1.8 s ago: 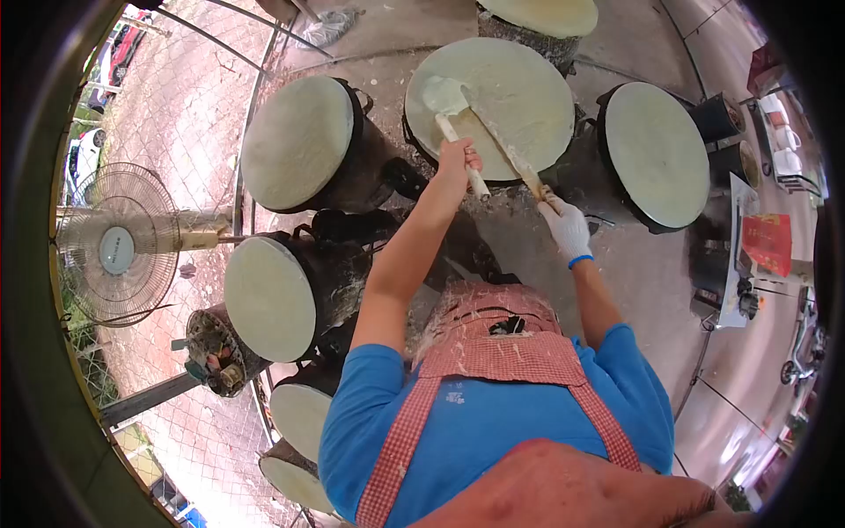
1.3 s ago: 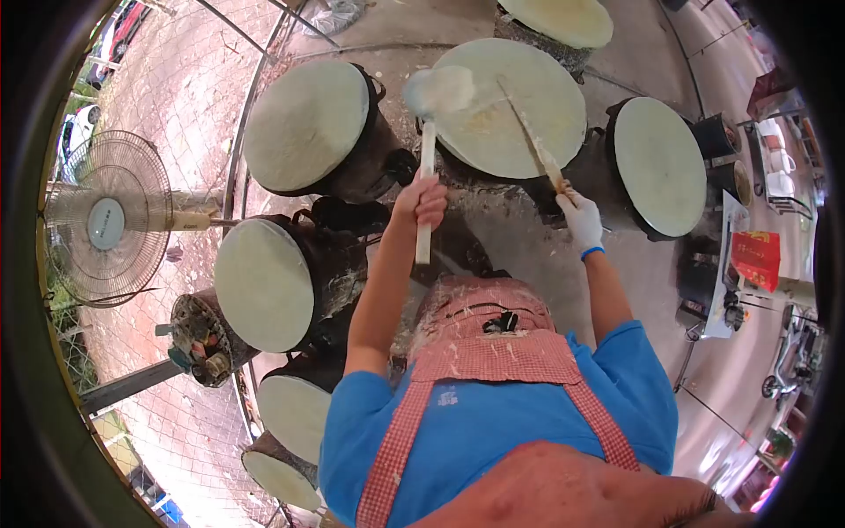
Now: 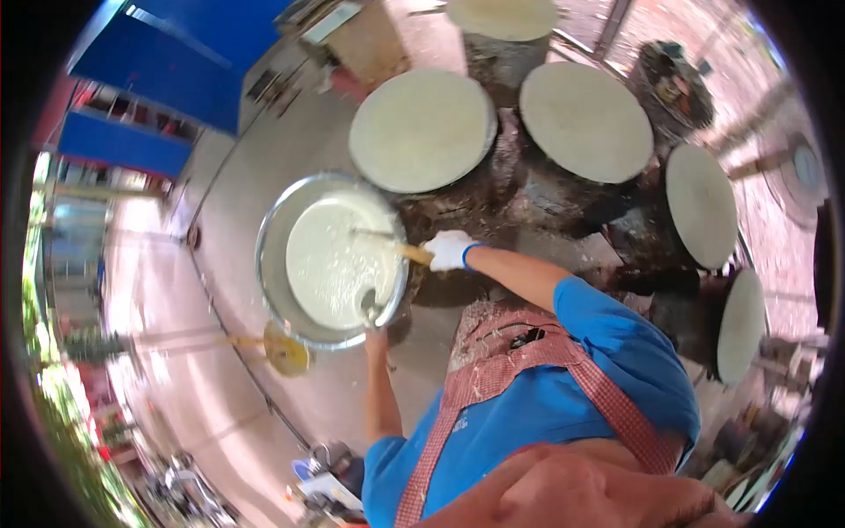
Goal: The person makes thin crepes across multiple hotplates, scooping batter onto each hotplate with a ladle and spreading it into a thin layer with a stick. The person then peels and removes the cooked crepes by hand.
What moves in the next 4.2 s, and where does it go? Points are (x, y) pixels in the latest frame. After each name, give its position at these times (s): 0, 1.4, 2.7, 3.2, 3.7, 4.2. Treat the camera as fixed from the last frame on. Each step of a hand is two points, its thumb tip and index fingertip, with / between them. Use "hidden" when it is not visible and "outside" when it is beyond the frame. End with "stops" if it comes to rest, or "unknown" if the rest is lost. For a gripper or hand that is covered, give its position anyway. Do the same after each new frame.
red printed card: hidden (705, 73) (540, 238) (569, 227) (561, 122) (549, 130)
round metal hotplate: (585, 124) (585, 124) (587, 125) (598, 97) (597, 92) (596, 102)
thin round crepe: (585, 121) (585, 121) (585, 121) (597, 88) (599, 86) (597, 98)
left hand: (381, 325)/(368, 323) (544, 250)/(525, 241) (521, 249)/(522, 246) (533, 205)/(539, 202) (535, 112)/(533, 110) (532, 118)/(529, 119)
right hand: (436, 265)/(426, 251) (709, 81)/(708, 80) (594, 187)/(585, 187) (639, 130)/(623, 125) (645, 134)/(628, 130) (630, 154)/(619, 149)

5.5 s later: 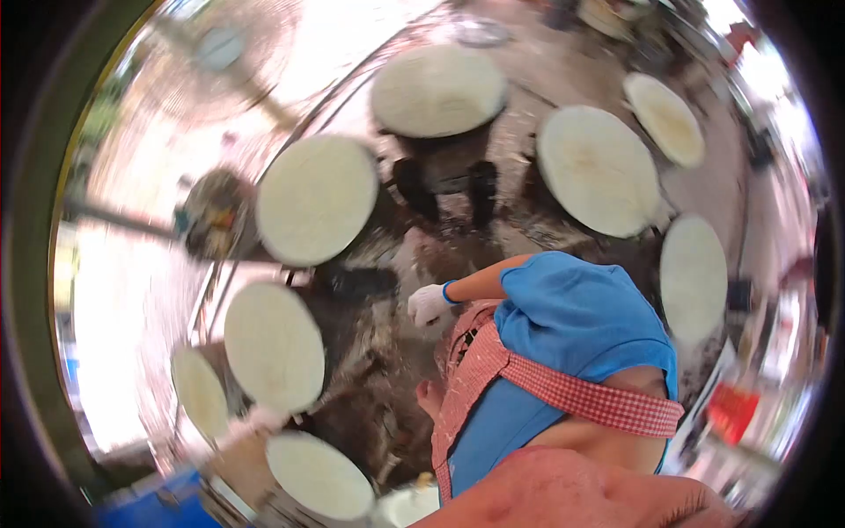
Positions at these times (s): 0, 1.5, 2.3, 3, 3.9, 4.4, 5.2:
ladle with white handle: (484, 498) (484, 498) (484, 498) (484, 498) (484, 498) (487, 503) (491, 526)
long wooden spreading stick: (420, 489) (420, 489) (420, 489) (420, 489) (420, 489) (418, 494) (490, 520)
thin round crepe: (598, 172) (648, 129) (676, 91) (669, 124) stops
left hand: (424, 384)/(422, 378) (455, 210)/(457, 207) (482, 235)/(478, 229) (490, 247)/(477, 242) (510, 475)/(506, 485) (496, 496)/(500, 492) (500, 520)/(503, 520)
right hand: (426, 327)/(427, 324) (683, 158)/(686, 158) (714, 131)/(715, 133) (671, 124)/(674, 125) (399, 433)/(391, 434) (427, 474)/(421, 465) (505, 505)/(500, 499)

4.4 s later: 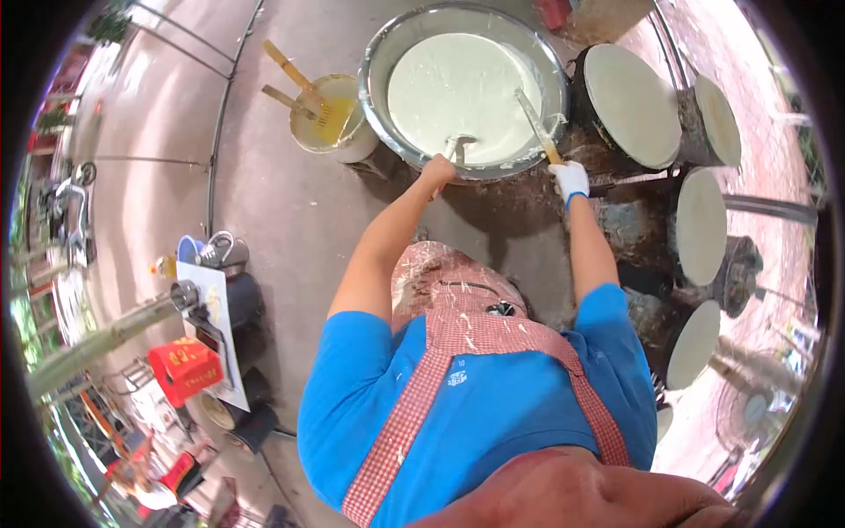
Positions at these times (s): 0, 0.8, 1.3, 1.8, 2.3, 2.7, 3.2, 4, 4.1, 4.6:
ladle with white handle: (452, 154) (407, 110) (403, 81) hidden (524, 45) (564, 294) (550, 509) (587, 490) (589, 464) (593, 441)
long wooden spreading stick: (539, 129) (453, 139) (435, 145) outside (524, 194) (505, 359) outside (544, 505) (530, 517) (532, 506)
left hand: (447, 170)/(443, 176) (402, 129)/(399, 132) (406, 94)/(400, 92) unknown
right hand: (551, 169)/(557, 174) (475, 198)/(488, 206) (427, 213)/(441, 224) (594, 126)/(630, 142) (478, 262)/(487, 262) (449, 368)/(442, 370) (449, 507)/(445, 510) (526, 481)/(520, 480) (512, 497)/(507, 496) (514, 481)/(513, 479)

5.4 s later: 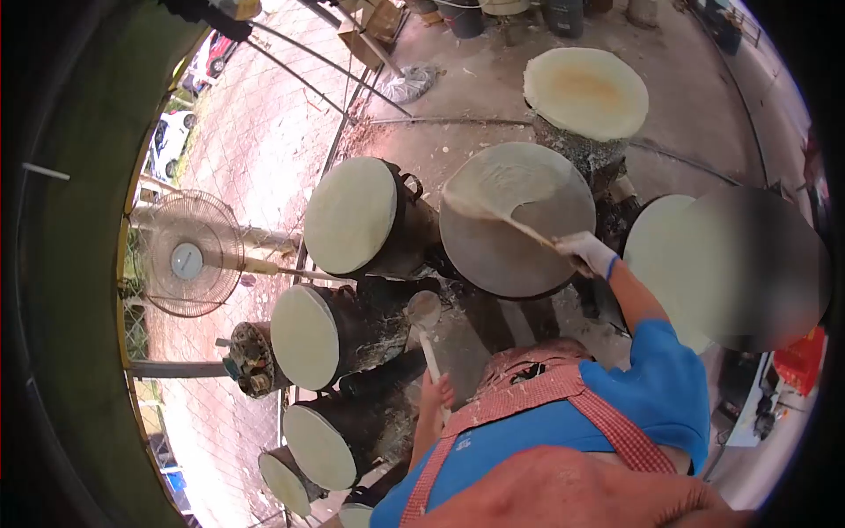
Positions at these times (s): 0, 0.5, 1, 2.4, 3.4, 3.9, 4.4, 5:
ladle with white handle: (429, 350) (430, 366) (431, 396) (367, 411) (431, 380) (434, 389) (407, 382) (447, 292)
long wooden spreading stick: (512, 223) (511, 241) (528, 239) (538, 307) (545, 282) (536, 249) (556, 253) (573, 267)
left hand: (446, 376)/(438, 366) (449, 385)/(442, 388) (446, 406)/(442, 410) (377, 442)/(381, 423) (432, 400)/(437, 397) (434, 410)/(429, 421) (405, 402)/(411, 395) (452, 304)/(443, 317)
right hand: (563, 250)/(559, 252) (574, 243)/(574, 248) (586, 224)/(587, 225) (549, 349)/(556, 343) (568, 319)/(575, 310) (557, 281)/(557, 275) (575, 300)/(578, 290) (590, 299)/(596, 290)

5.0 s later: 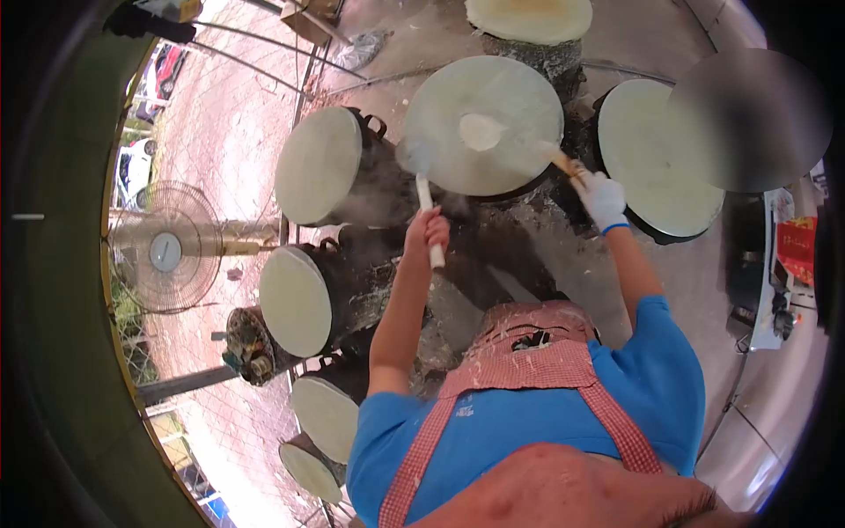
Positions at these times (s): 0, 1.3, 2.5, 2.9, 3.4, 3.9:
ladle with white handle: (424, 195) (551, 297) (425, 453) (441, 446) (466, 450) (450, 465)
long wooden spreading stick: (549, 152) (688, 235) (346, 373) (374, 415) (388, 423) (247, 437)
thin round crepe: (325, 418) (325, 418) (325, 418) (325, 418) (332, 428) (288, 432)
left hand: (432, 208)/(425, 222) (537, 318)/(555, 313) (439, 456)/(439, 453) (455, 444)/(444, 443) (480, 446)/(470, 445) (465, 464)/(474, 467)
right hand: (575, 180)/(579, 171) (696, 308)/(703, 291) (381, 352)/(370, 339) (366, 366)/(349, 370) (338, 395)/(336, 400) (257, 409)/(253, 407)

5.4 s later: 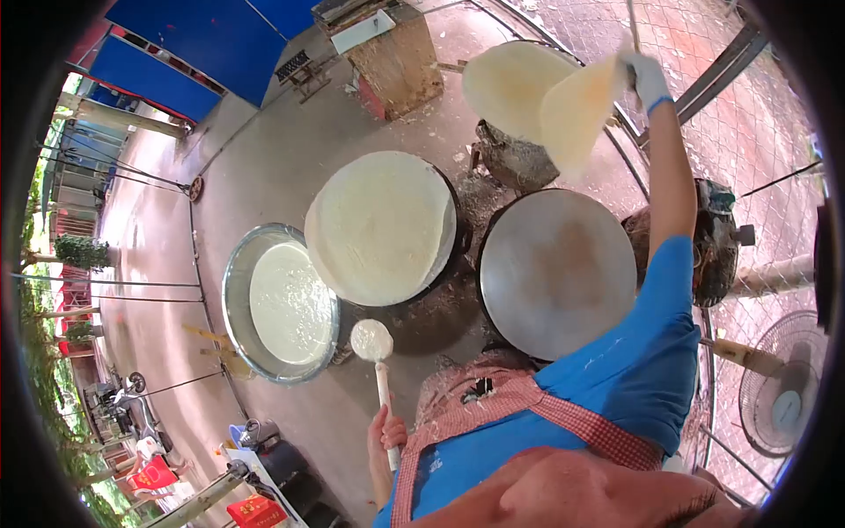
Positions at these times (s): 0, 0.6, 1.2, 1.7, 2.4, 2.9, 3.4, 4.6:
ladle with white handle: (382, 380) (378, 388) (370, 389) (278, 374) (227, 374) (100, 408) (199, 371) (564, 284)
long wooden spreading stick: (632, 29) (638, 2) (588, 94) (312, 282) (282, 354) (120, 339) (255, 356) (600, 348)
thin round crepe: (578, 112) (529, 41) (533, 94) stops
left hand: (382, 408)/(391, 395) (381, 415)/(389, 401) (371, 414)/(383, 399) (291, 398)/(289, 382) (235, 384)/(234, 390) (119, 420)/(105, 402) (219, 400)/(214, 383) (553, 306)/(562, 274)
right hand: (623, 53)/(626, 68) (601, 32)/(599, 42) (578, 129)/(586, 150) (350, 280)/(356, 264) (314, 379)/(318, 364) (172, 370)/(164, 350) (300, 397)/(309, 384) (582, 401)/(595, 392)

